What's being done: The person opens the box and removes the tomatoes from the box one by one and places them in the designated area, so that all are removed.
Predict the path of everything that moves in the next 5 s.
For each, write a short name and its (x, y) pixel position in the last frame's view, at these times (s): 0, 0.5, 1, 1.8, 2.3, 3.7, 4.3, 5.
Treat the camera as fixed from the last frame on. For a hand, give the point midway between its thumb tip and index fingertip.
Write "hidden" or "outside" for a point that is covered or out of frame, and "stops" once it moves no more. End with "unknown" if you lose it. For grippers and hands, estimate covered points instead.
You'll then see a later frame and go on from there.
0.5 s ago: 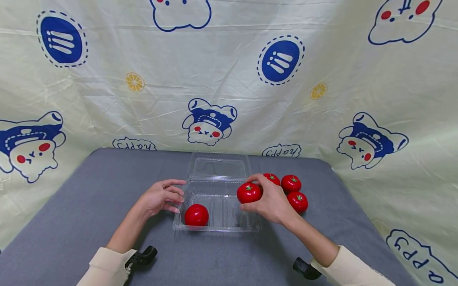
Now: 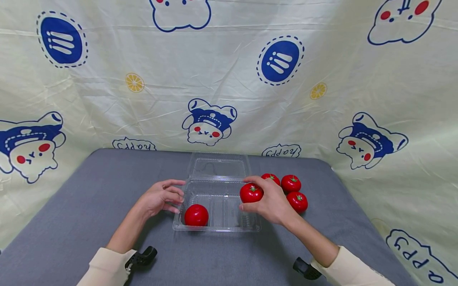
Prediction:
red tomato: (251, 193) (252, 193) (253, 191) (257, 189) (262, 190) (281, 216) (280, 221) (278, 224)
right hand: (251, 193) (252, 194) (253, 191) (259, 188) (265, 189) (284, 216) (282, 223) (281, 225)

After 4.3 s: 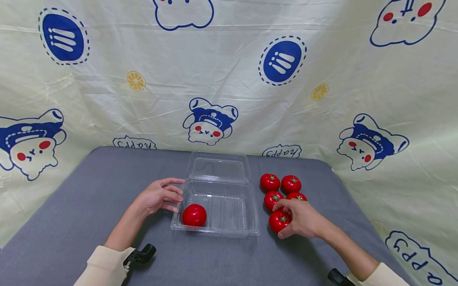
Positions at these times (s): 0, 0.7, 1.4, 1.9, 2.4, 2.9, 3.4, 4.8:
right hand: (283, 223) (281, 225) (282, 225) (279, 213) (263, 200) (240, 197) (218, 199) (203, 210)

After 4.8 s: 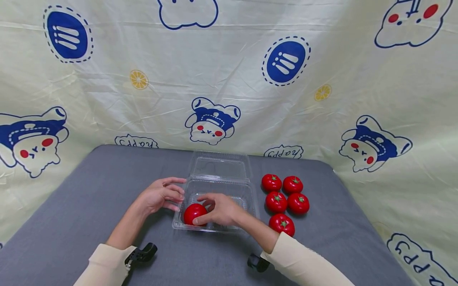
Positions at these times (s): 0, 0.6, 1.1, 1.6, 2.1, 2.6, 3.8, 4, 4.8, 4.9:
red tomato: (195, 214) (195, 215) (195, 215) (197, 214) (202, 210) (210, 208) (225, 200) (228, 199) (241, 195) (243, 195)
right hand: (205, 209) (204, 212) (205, 213) (206, 211) (210, 207) (217, 204) (228, 200) (231, 199) (246, 193) (249, 192)

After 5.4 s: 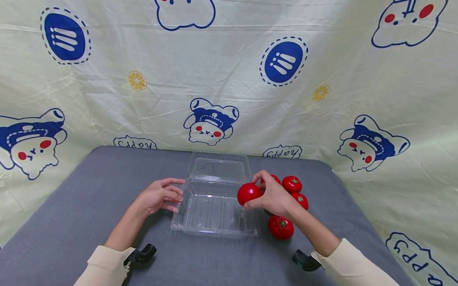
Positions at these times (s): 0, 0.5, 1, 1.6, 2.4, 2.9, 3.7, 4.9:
red tomato: (250, 195) (261, 193) (271, 191) (281, 192) (291, 196) (297, 202) (307, 216) (304, 223)
right hand: (257, 193) (266, 192) (274, 189) (284, 189) (296, 193) (300, 197) (306, 212) (302, 222)

